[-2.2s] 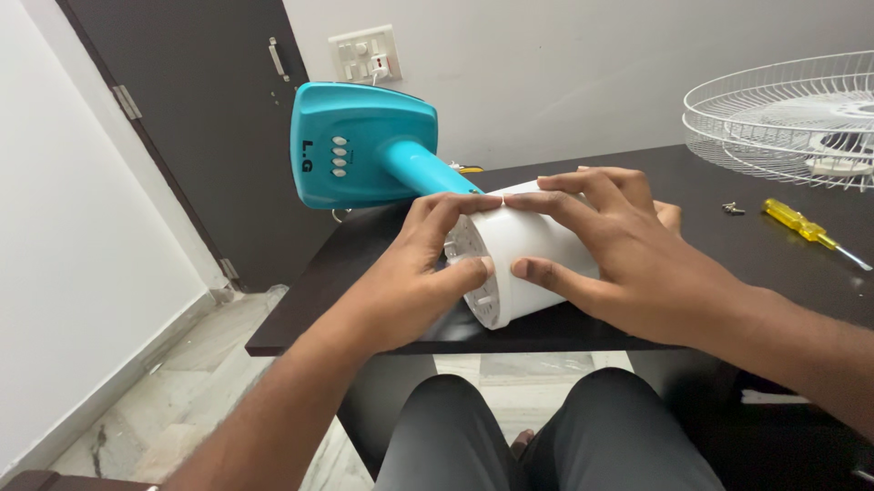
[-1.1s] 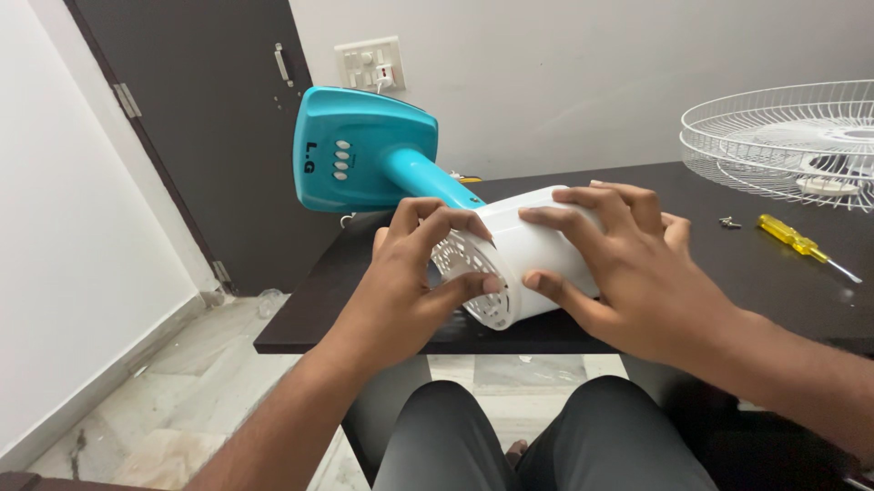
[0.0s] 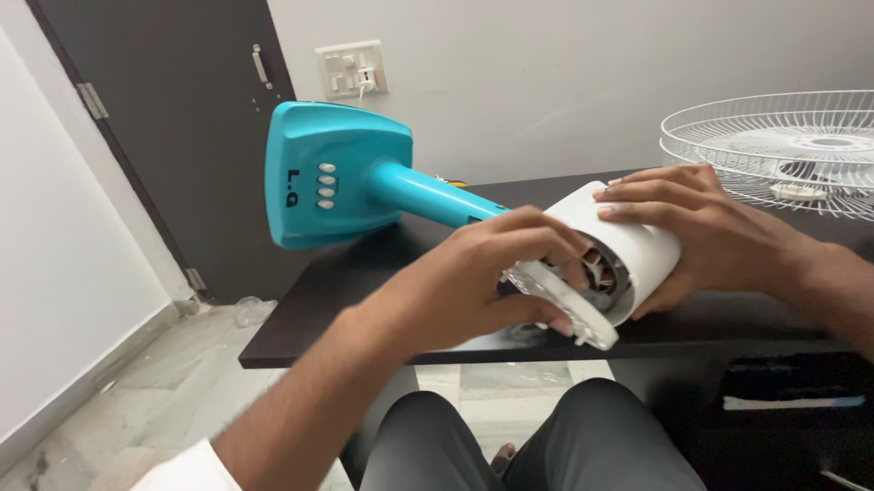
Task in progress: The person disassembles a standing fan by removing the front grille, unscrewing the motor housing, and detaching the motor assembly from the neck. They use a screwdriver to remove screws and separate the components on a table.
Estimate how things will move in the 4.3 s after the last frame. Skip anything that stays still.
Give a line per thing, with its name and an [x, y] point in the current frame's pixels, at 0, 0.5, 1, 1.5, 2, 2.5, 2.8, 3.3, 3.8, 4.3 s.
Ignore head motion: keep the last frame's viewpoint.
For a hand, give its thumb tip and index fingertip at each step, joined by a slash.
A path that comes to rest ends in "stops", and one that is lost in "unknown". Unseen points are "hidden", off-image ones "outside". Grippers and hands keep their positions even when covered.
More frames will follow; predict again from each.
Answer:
teal fan body with motor: [389, 183] [391, 166] [372, 183] [328, 206] [332, 214] [327, 206] [319, 207] [308, 208] stops
round white perforated motor cover: [560, 301] [591, 275] [600, 275] [605, 258] [630, 256] [663, 215] [712, 210] [792, 231] [855, 150] outside
white cylindrical motor housing: [621, 243] [581, 172] [581, 172] [581, 172] [581, 172] [581, 172] [581, 172] [585, 176] [591, 172] [593, 168]
left hand: [569, 333]/[591, 279] [475, 259]/[506, 162] [495, 253]/[482, 198] [481, 252]/[451, 203] [478, 253]/[442, 211] [495, 253]/[487, 185] [537, 262]/[531, 159] [565, 219]/[561, 134] [578, 194]/[570, 139] [586, 196]/[572, 139]
right hand: [639, 318]/[602, 219] [709, 297]/[679, 177] [662, 302]/[663, 276] [657, 234]/[656, 252] [692, 218]/[665, 239] [748, 189]/[721, 228] [805, 176]/[761, 219] [873, 172]/[812, 202] outside outside

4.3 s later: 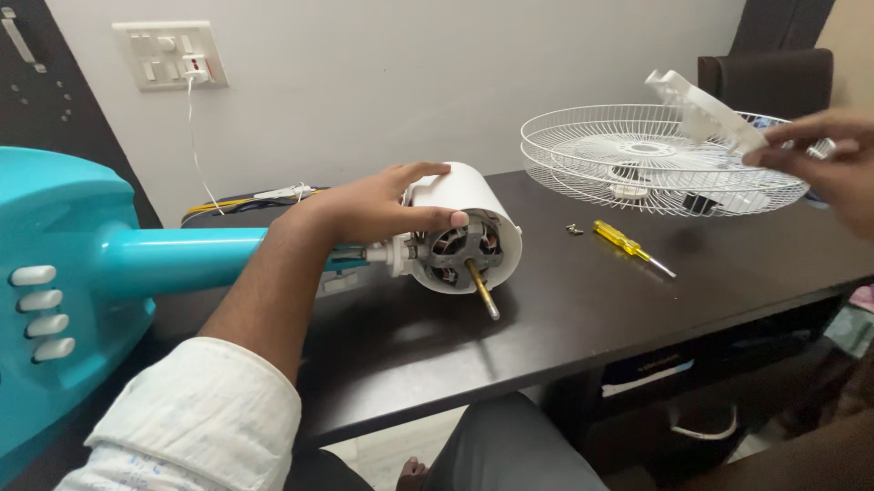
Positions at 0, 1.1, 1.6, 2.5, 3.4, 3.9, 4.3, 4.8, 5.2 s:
teal fan body with motor: [130, 262] [114, 272] [110, 272] [159, 246] [232, 197] [205, 201] [205, 201] [233, 200] [196, 181]
round white perforated motor cover: [710, 116] [614, 141] [613, 144] [610, 153] stops
white cylindrical motor housing: [462, 198] [458, 198] [459, 197] [466, 199] [468, 255] [379, 197] stops
small white oscillation knob: hidden hidden hidden hidden hidden [503, 282] [501, 285] [493, 257] [438, 223]
left hand: [458, 227]/[439, 167] [458, 229]/[442, 167] [458, 216]/[424, 171] [365, 272]/[379, 224] [354, 263]/[371, 218] [433, 226]/[426, 176] [304, 185]/[270, 161] [300, 193]/[338, 219] [250, 166]/[311, 191]
right hand: [753, 158]/[751, 149] [645, 163]/[640, 145] [512, 171]/[513, 150] [482, 177]/[500, 184] [506, 287]/[543, 236] [491, 301]/[516, 298] [488, 300]/[509, 292] [478, 270]/[508, 258] [425, 236]/[447, 220]

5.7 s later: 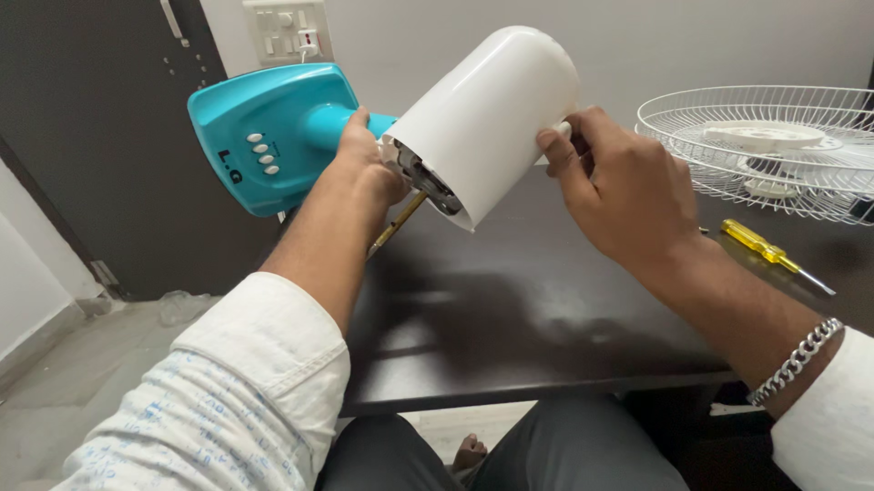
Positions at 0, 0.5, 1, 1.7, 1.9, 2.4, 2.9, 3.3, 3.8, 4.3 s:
teal fan body with motor: [325, 128] [321, 120] [325, 120] [321, 119] [318, 120] [305, 126] stops
small white oscillation knob: [561, 132] [560, 143] [559, 152] [559, 177] [560, 183] [559, 187] [561, 189] [559, 187] [555, 191] [552, 192]
left hand: [360, 109]/[407, 128] [357, 102]/[420, 132] [360, 103]/[410, 140] [360, 108]/[414, 139] [361, 114]/[413, 144] [357, 118]/[399, 151] [357, 115]/[409, 149] [356, 115]/[399, 144] [354, 115]/[404, 148] [353, 119]/[407, 152]
right hand: [542, 139]/[564, 144] [556, 122]/[584, 173] [555, 172]/[574, 138] [545, 189]/[574, 164] [548, 196]/[579, 197] [554, 199]/[570, 183] [554, 204]/[569, 179] [552, 201]/[582, 168] [549, 212]/[582, 196] [550, 209]/[583, 212]

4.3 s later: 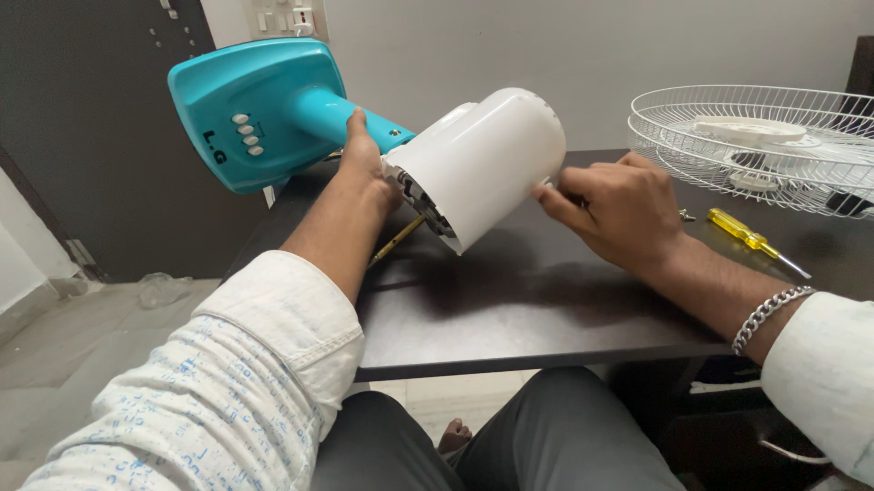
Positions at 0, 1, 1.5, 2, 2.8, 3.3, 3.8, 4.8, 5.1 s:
small white oscillation knob: [545, 184] [547, 188] [544, 194] [543, 195] [544, 194] [547, 191] [545, 192] [546, 191] [538, 241]
right hand: [542, 201]/[573, 205] [543, 202]/[565, 203] [534, 205]/[555, 186] [534, 205]/[555, 189] [535, 205]/[561, 193] [545, 199]/[563, 208] [538, 201]/[560, 200] [538, 202]/[559, 201] [542, 207]/[561, 208]

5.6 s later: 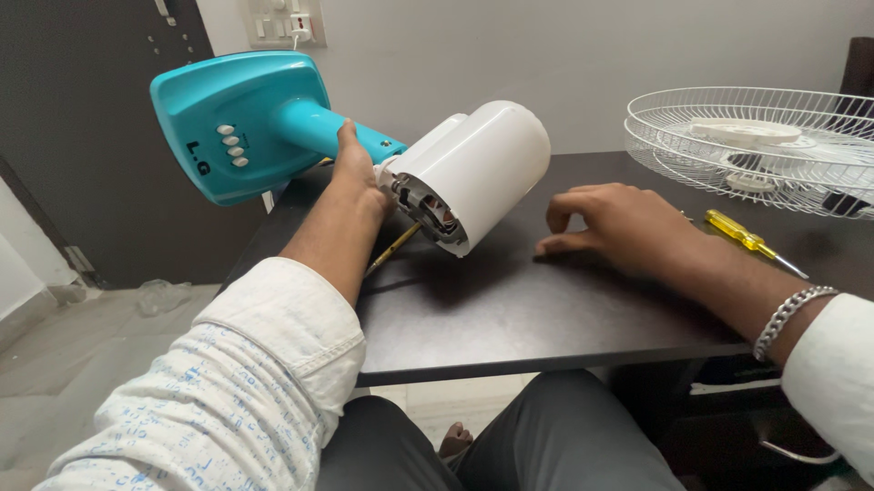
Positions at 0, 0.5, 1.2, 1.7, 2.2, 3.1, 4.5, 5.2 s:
small white oscillation knob: [608, 242] [674, 242] [680, 216] [683, 215] [685, 214] [688, 213] stops
bunch of small screws: [680, 217] [680, 217] [680, 217] [680, 217] [656, 220] [724, 245] hidden hidden
right hand: [540, 255]/[559, 235] [690, 251]/[675, 237] [701, 224]/[700, 218] [701, 214]/[696, 203] [659, 218]/[651, 213] [733, 247]/[710, 240] [704, 186]/[688, 182] [708, 213]/[689, 207]

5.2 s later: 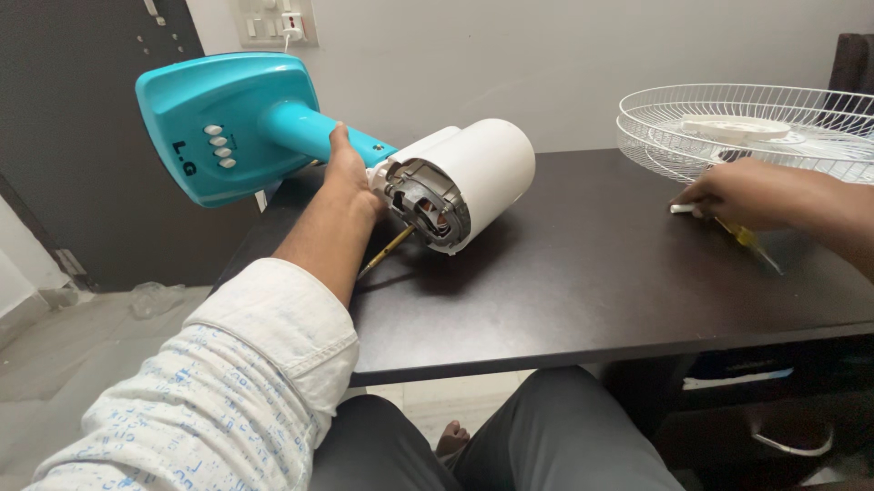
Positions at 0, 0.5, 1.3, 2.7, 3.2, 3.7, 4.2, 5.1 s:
teal fan body with motor: [287, 124] [288, 125] [291, 124] [288, 114] [298, 86] [285, 114] [260, 129] [260, 133]
white cylindrical motor housing: [474, 173] [474, 173] [474, 173] [494, 131] [542, 94] [650, 56] outside outside
yellow screwdriver: [744, 236] [744, 236] [758, 248] hidden hidden [750, 246] stops
left hand: [337, 123]/[383, 151] [339, 123]/[383, 150] [342, 125]/[386, 155] [341, 113]/[388, 133] [351, 99]/[395, 119] [343, 117]/[375, 137] [324, 128]/[354, 147] [324, 131]/[357, 148]
right hand: [700, 210]/[680, 204] [727, 222]/[733, 201] [753, 257]/[750, 241] [525, 113]/[512, 143] [550, 66]/[553, 80] [671, 45]/[738, 1] [838, 86]/outside [829, 122]/outside

